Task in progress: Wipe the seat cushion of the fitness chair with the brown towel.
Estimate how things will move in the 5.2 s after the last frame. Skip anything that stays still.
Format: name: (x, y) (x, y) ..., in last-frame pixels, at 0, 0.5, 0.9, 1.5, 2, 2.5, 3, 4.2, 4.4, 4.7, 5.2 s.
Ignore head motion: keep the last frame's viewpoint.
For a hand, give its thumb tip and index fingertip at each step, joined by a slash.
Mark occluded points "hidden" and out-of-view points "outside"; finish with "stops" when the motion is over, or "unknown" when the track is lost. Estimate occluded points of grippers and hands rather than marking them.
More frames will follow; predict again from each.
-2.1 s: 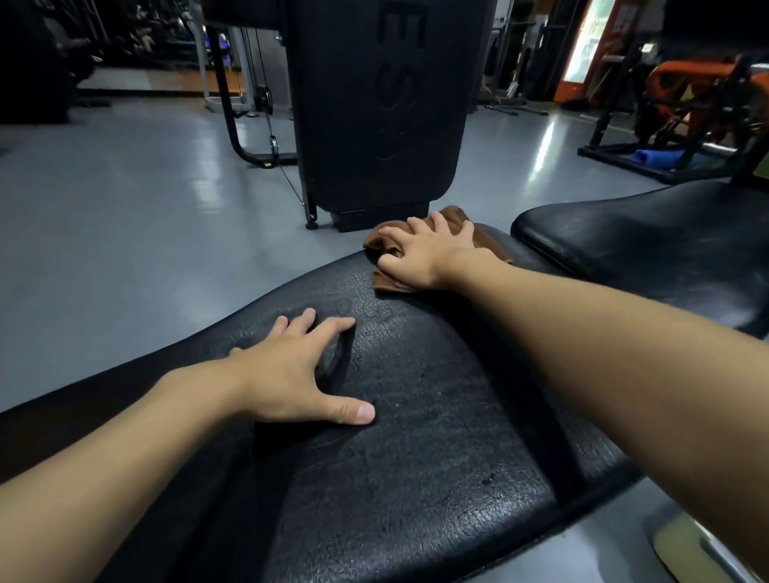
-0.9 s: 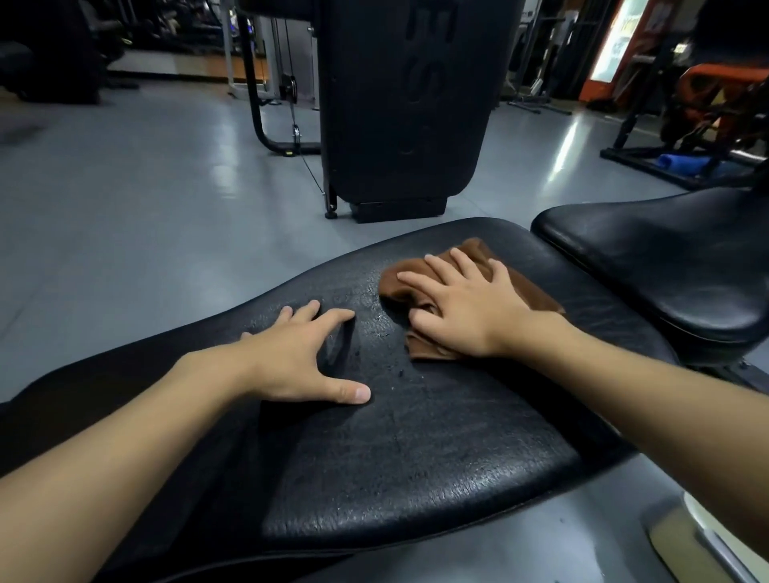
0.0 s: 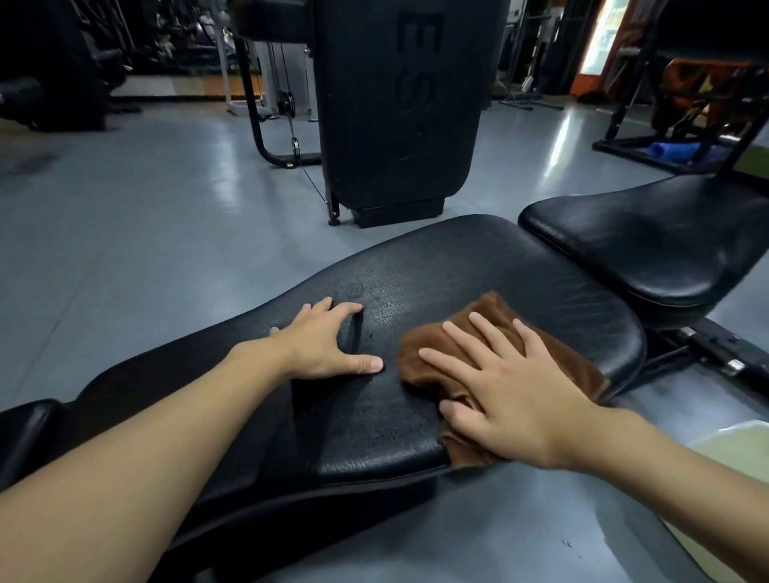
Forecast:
brown towel: (493, 373) (448, 330) (392, 255) (439, 373) (393, 326) (355, 279) (404, 403) (368, 407) (387, 402) (310, 303) (300, 382)
left hand: (390, 367)/(363, 307) (352, 393)/(338, 318) (350, 391)/(339, 318) (352, 394)/(335, 319) (306, 413)/(298, 336) (300, 412)/(298, 339) (290, 416)/(280, 340) (336, 341)/(315, 335) (379, 379)/(338, 357) (312, 280)/(299, 261) (340, 363)/(313, 334)
right hand: (439, 406)/(425, 361) (397, 347)/(386, 304) (348, 266)/(347, 247) (385, 404)/(374, 354) (341, 341)/(336, 303) (313, 293)/(311, 269) (357, 448)/(346, 399) (344, 356)/(334, 330) (400, 326)/(391, 308) (403, 319)/(392, 302) (369, 318)/(371, 322)

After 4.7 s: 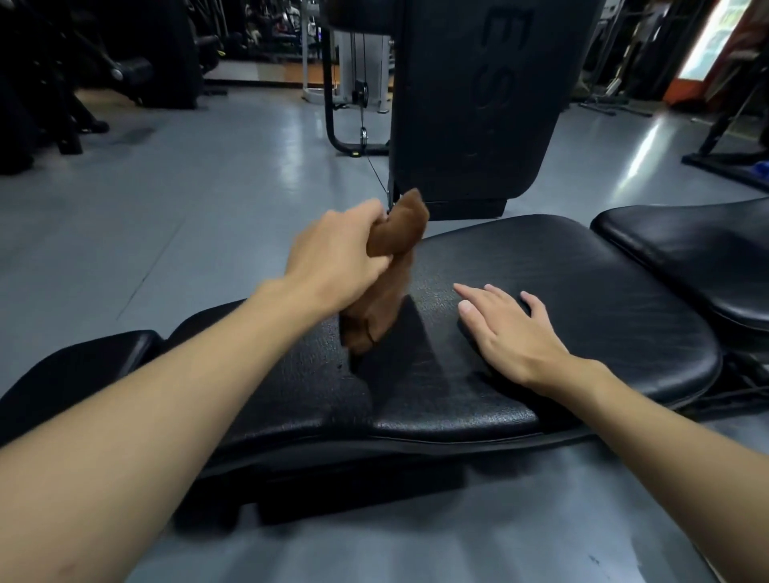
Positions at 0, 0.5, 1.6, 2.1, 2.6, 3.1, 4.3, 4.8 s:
brown towel: (384, 274) (360, 347) (321, 394) (308, 338) (296, 327) (275, 398) (219, 392) (213, 337)
left hand: (389, 253)/(381, 234) (400, 335)/(376, 306) (368, 382)/(352, 336) (345, 320)/(332, 292) (335, 319)/(321, 291) (320, 385)/(310, 339) (256, 373)/(249, 336) (235, 321)/(227, 300)
right hand: (466, 302)/(455, 286) (433, 297)/(432, 303) (405, 304)/(405, 283) (369, 311)/(367, 286) (368, 312)/(366, 290) (331, 318)/(327, 298) (266, 338)/(266, 310) (264, 338)/(270, 316)

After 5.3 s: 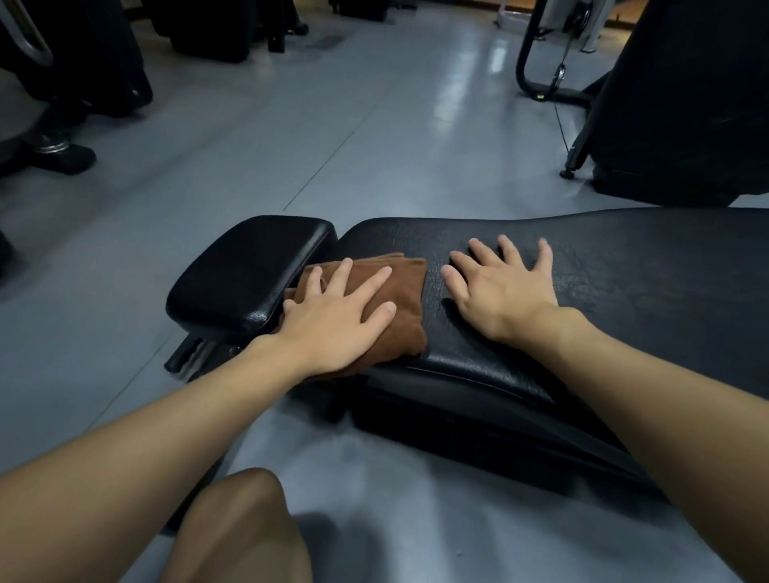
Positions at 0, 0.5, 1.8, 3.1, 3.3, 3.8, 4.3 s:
brown towel: (361, 313) (383, 254) (735, 225) (563, 243) (454, 242) (382, 251) (519, 249)
left hand: (391, 305)/(387, 267) (392, 254)/(393, 235) (696, 303)/(669, 259) (471, 297)/(461, 254) (387, 301)/(380, 264) (357, 313)/(335, 292) (472, 315)/(443, 283)
right hand: (449, 266)/(452, 254) (446, 244)/(451, 219) (696, 212)/(697, 199) (509, 238)/(525, 214) (409, 241)/(424, 216) (338, 260)/(338, 240) (483, 250)/(478, 229)

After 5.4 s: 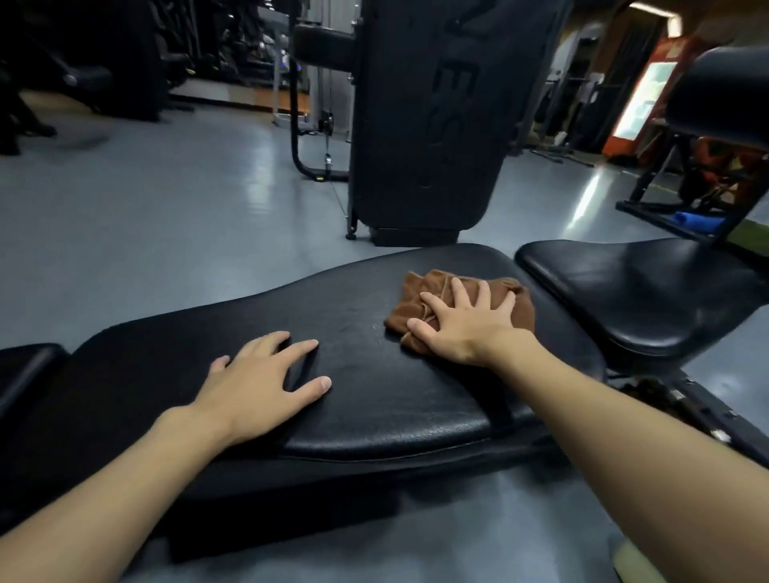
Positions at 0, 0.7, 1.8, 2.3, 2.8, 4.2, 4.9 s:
brown towel: (459, 313) (153, 369) (351, 343) (518, 322) (466, 381) (51, 461) (91, 460)
left hand: (329, 377)/(316, 336) (29, 505)/(52, 457) (272, 419)/(276, 404) (370, 399)/(382, 369) (260, 424)/(286, 384) (103, 512)/(141, 434) (123, 504)/(161, 418)
right hand: (411, 320)/(424, 289) (73, 399)/(106, 354) (308, 357)/(320, 325) (484, 324)/(496, 297) (416, 378)/(429, 343) (175, 391)/(187, 367) (228, 377)/(247, 345)

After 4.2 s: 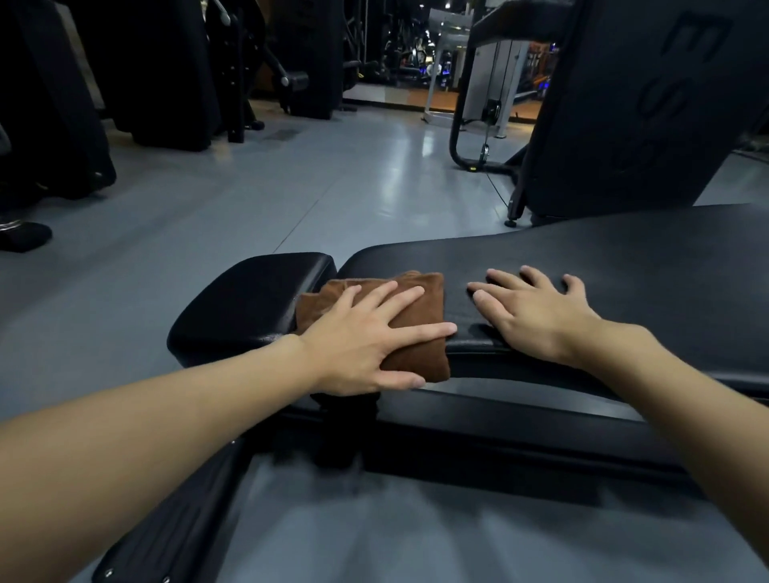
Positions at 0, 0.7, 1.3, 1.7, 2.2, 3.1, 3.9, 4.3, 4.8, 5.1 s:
brown towel: (384, 325) (418, 330) (423, 332) (475, 329) (541, 335) (508, 330) (645, 352) (718, 361) outside outside
left hand: (422, 379)/(451, 321) (442, 375)/(470, 310) (443, 379)/(477, 320) (516, 380)/(539, 313) (592, 388)/(605, 316) (544, 386)/(566, 318) (543, 306)/(547, 292) (647, 308)/(651, 291) (672, 301)/(659, 290) (734, 300)/(715, 285)
right hand: (476, 291)/(466, 280) (525, 289)/(521, 270) (557, 293)/(555, 270) (571, 283)/(560, 275) (607, 287)/(598, 274) (694, 284)/(678, 276) (575, 334)/(587, 321) (663, 346)/(688, 331) (711, 343)/outside outside

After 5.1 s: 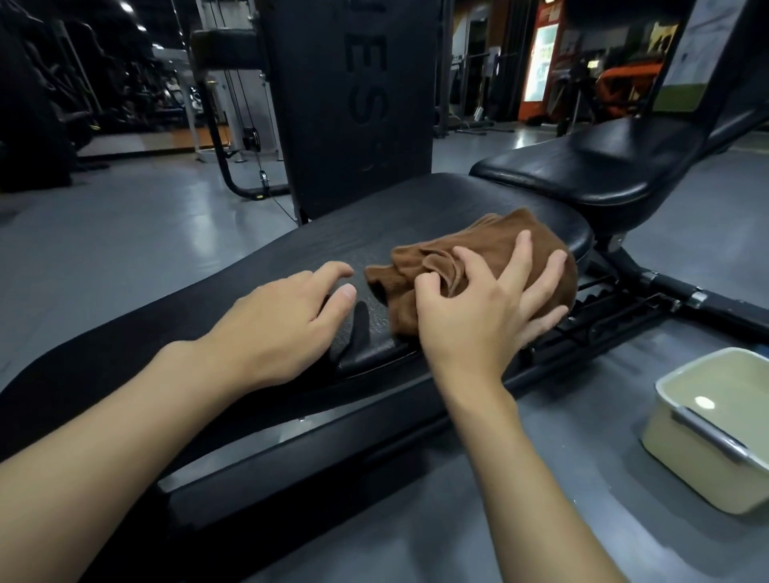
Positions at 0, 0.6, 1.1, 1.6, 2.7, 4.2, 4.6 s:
brown towel: (475, 272) (520, 248) (524, 230) (502, 207) (466, 203) (438, 188) (432, 196)
left hand: (351, 283)/(356, 268) (405, 266)/(404, 252) (463, 224)/(457, 222) (458, 182)/(454, 211) (418, 200)/(407, 212) (445, 168)/(448, 170) (430, 170)/(419, 185)
right hand: (436, 281)/(451, 252) (488, 257)/(510, 229) (510, 233)/(519, 200) (492, 212)/(492, 187) (467, 208)/(461, 196) (448, 172)/(454, 163) (463, 166)/(468, 163)

